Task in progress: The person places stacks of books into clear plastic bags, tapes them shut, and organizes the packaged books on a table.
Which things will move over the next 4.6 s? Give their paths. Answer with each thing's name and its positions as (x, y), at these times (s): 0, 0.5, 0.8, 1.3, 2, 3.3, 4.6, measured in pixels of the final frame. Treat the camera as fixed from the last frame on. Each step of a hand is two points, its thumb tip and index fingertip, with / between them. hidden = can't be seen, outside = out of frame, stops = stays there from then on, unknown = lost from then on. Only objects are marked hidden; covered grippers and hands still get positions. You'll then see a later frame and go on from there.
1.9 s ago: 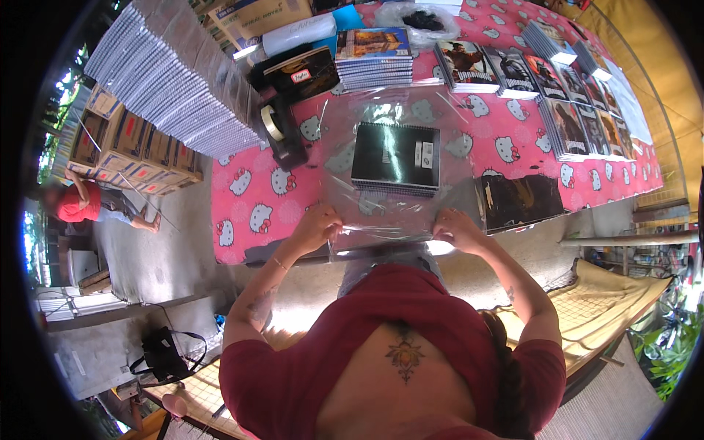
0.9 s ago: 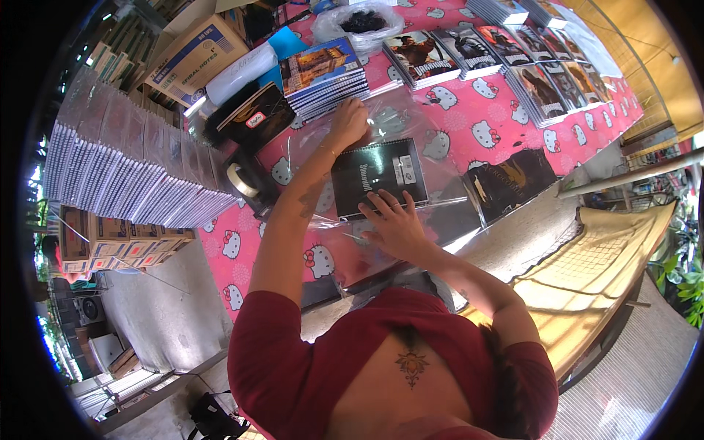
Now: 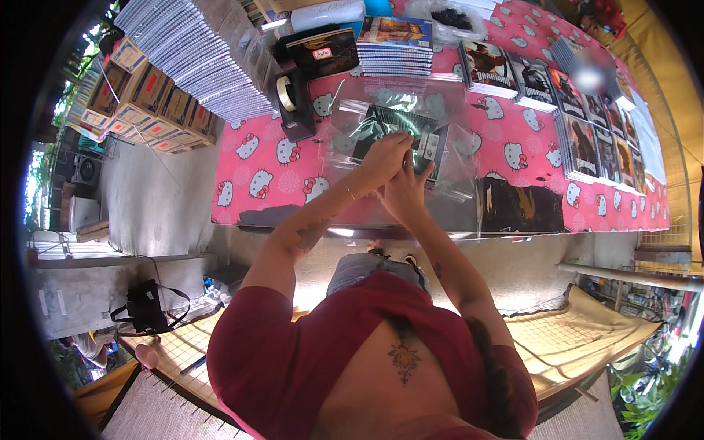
stack of dark spiral notebooks: (400, 143) (400, 143) (400, 143) (400, 143) (400, 143) (396, 137) (390, 131)
clear plastic wrapper: (400, 141) (399, 137) (392, 135) (393, 137) (393, 138) (396, 125) (388, 117)
left hand: (406, 150)/(411, 139) (410, 158)/(417, 143) (407, 157)/(413, 138) (341, 134)/(319, 117) (288, 145)/(288, 149) (347, 131)/(346, 120) (356, 92)/(360, 85)
right hand: (376, 187)/(384, 160) (472, 136)/(485, 123) (445, 160)/(454, 130) (420, 184)/(422, 150) (415, 185)/(419, 156) (455, 86)/(442, 101) (430, 125)/(446, 81)

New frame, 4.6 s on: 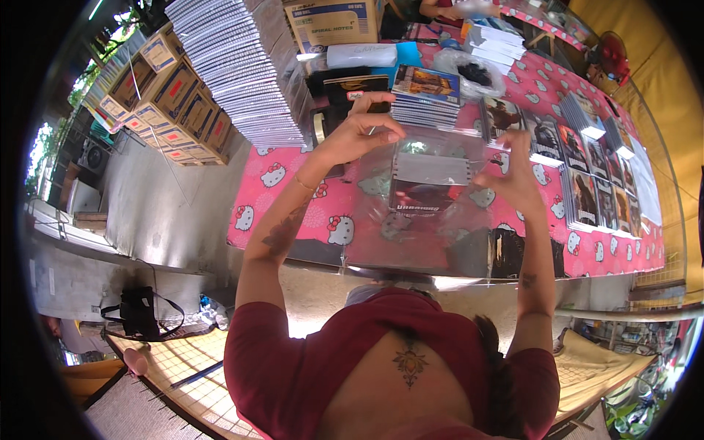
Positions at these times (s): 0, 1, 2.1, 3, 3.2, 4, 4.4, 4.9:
stack of dark spiral notebooks: (427, 183) (428, 186) (425, 184) (424, 183) (426, 184) (441, 172) (440, 181) (439, 191)
clear plastic wrapper: (427, 170) (428, 173) (423, 171) (423, 173) (426, 174) (441, 168) (440, 169) (438, 181)
left hand: (400, 143)/(405, 137) (413, 161)/(417, 149) (416, 133)/(417, 133) (386, 142)/(381, 138) (420, 156)/(414, 152) (432, 190)/(415, 153) (415, 180)/(401, 155) (323, 154)/(321, 156)
right hand: (462, 181)/(481, 143) (450, 169)/(447, 127) (442, 164)/(439, 151) (444, 162)/(442, 149) (443, 163)/(442, 150) (439, 199)/(419, 192) (464, 185)/(470, 158) (444, 171)/(449, 147)

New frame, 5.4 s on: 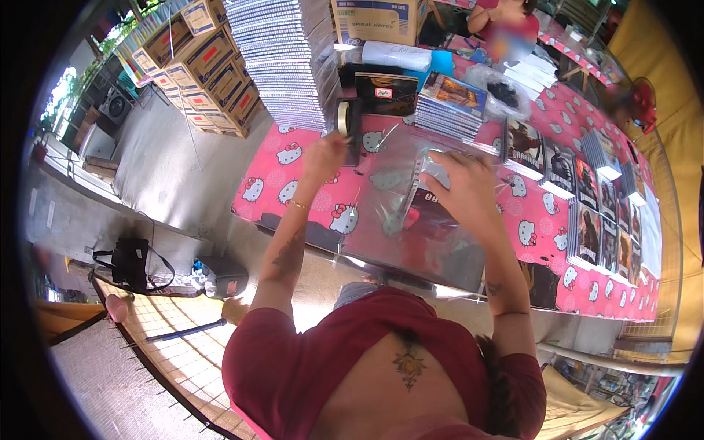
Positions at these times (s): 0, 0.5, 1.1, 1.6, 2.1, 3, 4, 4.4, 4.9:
stack of dark spiral notebooks: (440, 192) (436, 199) (439, 202) (427, 209) (434, 213) (444, 203) (447, 193) (451, 195) (452, 195)
clear plastic wrapper: (438, 185) (437, 190) (443, 192) (430, 194) (442, 200) (447, 194) (447, 181) (451, 185) (454, 186)
left hand: (349, 149)/(348, 147) (433, 155)/(438, 150) (466, 177)/(472, 145) (454, 143)/(453, 125) (444, 181)/(454, 157) (448, 180)/(443, 166) (338, 141)/(337, 142) (332, 141)/(327, 142) (431, 163)/(434, 166)
right hand: (425, 176)/(432, 156) (483, 194)/(501, 162) (458, 210)/(456, 182) (471, 150)/(475, 146) (476, 195)/(471, 157) (462, 177)/(465, 161) (461, 169)/(461, 157) (461, 169)/(460, 157) (459, 169)/(468, 145)

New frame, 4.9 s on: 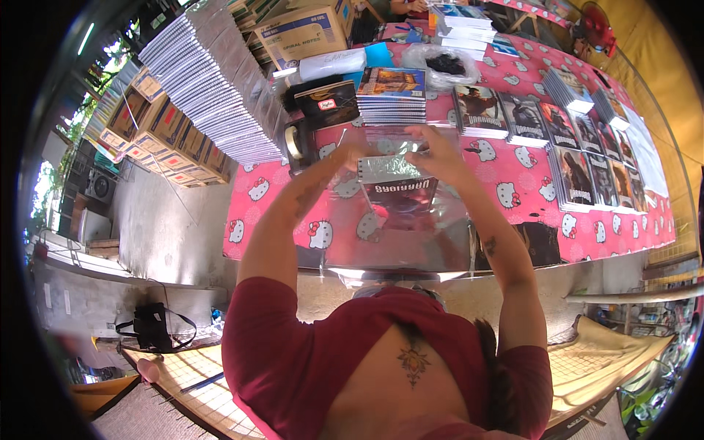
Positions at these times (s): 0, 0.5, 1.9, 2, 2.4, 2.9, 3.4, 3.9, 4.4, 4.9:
stack of dark spiral notebooks: (398, 184) (380, 198) (314, 166) stops
clear plastic wrapper: (398, 174) (379, 195) (314, 166) stops
blue and gold warrior notebook: (637, 186) (637, 186) (637, 186) (633, 190) (627, 191) (589, 192) (541, 208) hidden hidden hidden
orange warrior notebook: (621, 180) (621, 180) (621, 180) (621, 180) (623, 191) (559, 145) (522, 205) (532, 218) hidden hidden
brown hooded warrior notebook: (576, 176) (576, 176) (576, 176) (576, 176) (576, 176) (576, 176) (576, 176) (562, 180) (522, 202) (526, 201)
grey crusader notebook: (603, 178) (603, 178) (603, 178) (603, 178) (603, 178) (603, 178) (603, 178) (627, 198) (538, 198) (541, 197)
left hand: (389, 158)/(395, 159) (355, 208)/(345, 186) (603, 246)/(614, 226) (616, 243)/(626, 228) (629, 218)/(630, 212) (565, 178)/(566, 161) (524, 236)/(526, 226) (541, 186)/(534, 178) (502, 218)/(485, 195) (504, 196)/(490, 174)
right hand: (412, 155)/(415, 129) (405, 183)/(408, 156) (632, 209)/(635, 209) (634, 204)/(639, 206) (644, 217)/(645, 213) (598, 215)/(594, 191) (583, 210)/(586, 190) (625, 213)/(625, 204) (537, 212)/(538, 200) (538, 203)/(541, 184)

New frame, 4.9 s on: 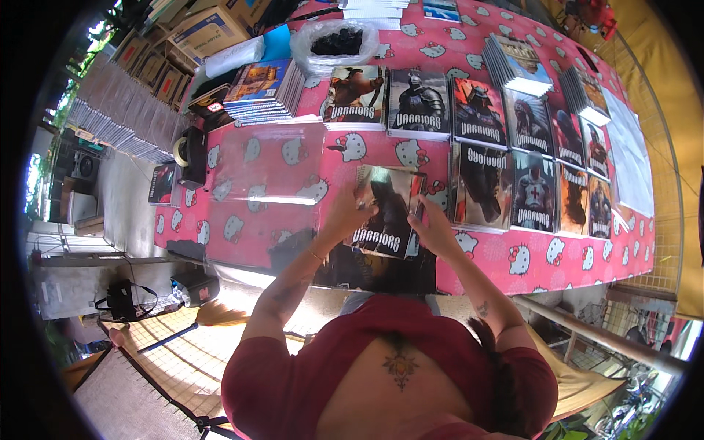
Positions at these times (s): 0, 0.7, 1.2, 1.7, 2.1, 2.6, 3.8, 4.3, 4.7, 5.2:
archer warrior notebook: (355, 96) (356, 140) (391, 215) (391, 215) hidden hidden hidden hidden hidden hidden
silver knight notebook: (418, 102) (401, 210) (421, 223) (421, 223) hidden hidden hidden hidden hidden hidden
red samurai notebook: (479, 111) (479, 111) (483, 111) (364, 86) (388, 216) (389, 213) (389, 213) hidden hidden hidden
blue-grey warrior notebook: (529, 123) (529, 123) (531, 119) (486, 118) (421, 230) hidden hidden hidden hidden hidden
purple ninja notebook: (567, 136) (567, 136) (567, 136) (567, 136) (567, 136) (567, 136) (333, 122) (374, 210) stops
white and red warrior notebook: (595, 148) (595, 148) (595, 148) (595, 148) (595, 148) (595, 148) (494, 187) hidden hidden hidden
orange warrior notebook: (573, 199) (573, 199) (573, 199) (573, 199) (573, 199) (573, 199) (573, 199) (573, 199) (580, 202) (429, 222)
blue and gold warrior notebook: (600, 207) (600, 207) (600, 207) (600, 207) (600, 207) (600, 207) (600, 207) (600, 207) (594, 203) (598, 183)
left hand: (368, 200)/(352, 173) (333, 192)/(345, 173) (458, 132)/(443, 119) (353, 120)/(350, 99) (361, 211)/(345, 185) (360, 192)/(340, 170) (356, 143)/(355, 122) (459, 204)/(451, 172) (571, 227)/(589, 222) (423, 197)/(402, 167)
right hand: (414, 210)/(425, 184) (424, 172)/(419, 165) (508, 124)/(522, 118) (501, 154)/(504, 140) (423, 228)/(435, 207) (433, 205)/(447, 186) (510, 196)/(510, 185) (534, 201)/(537, 189) (598, 205)/(610, 203) (594, 190)/(599, 182)

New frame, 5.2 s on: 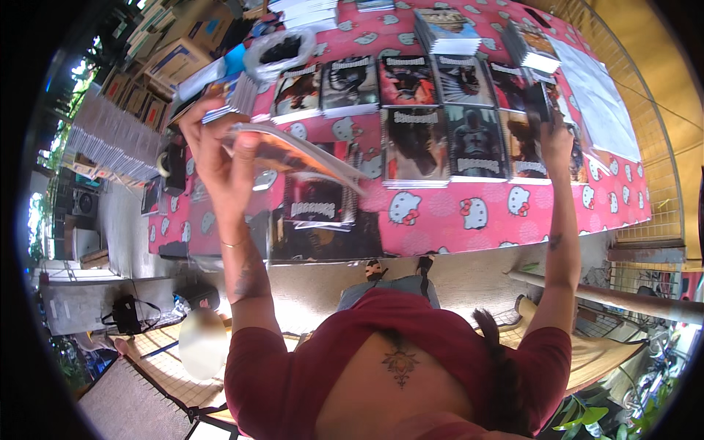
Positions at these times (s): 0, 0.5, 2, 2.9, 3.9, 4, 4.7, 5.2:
orange warrior notebook: (295, 154) (316, 185) hidden hidden hidden hidden hidden hidden
silver knight notebook: (350, 84) (350, 84) (310, 161) (268, 176) hidden hidden hidden hidden
archer warrior notebook: (298, 90) (298, 90) (267, 100) (337, 168) (329, 174) (329, 173) (326, 176) (325, 177)
left hand: (254, 122)/(244, 109) (364, 163)/(360, 136) (239, 88)/(243, 69) (238, 101)/(264, 91) (303, 166)/(290, 147) (301, 163)/(288, 145) (336, 241)/(333, 238) (332, 247)/(332, 235)
right hand: (540, 124)/(546, 116) (421, 170)/(416, 154) (328, 203)/(321, 191) (364, 152)/(371, 147) (345, 143)/(368, 132) (348, 148)/(372, 138) (308, 145)/(331, 136) (308, 140)/(328, 134)

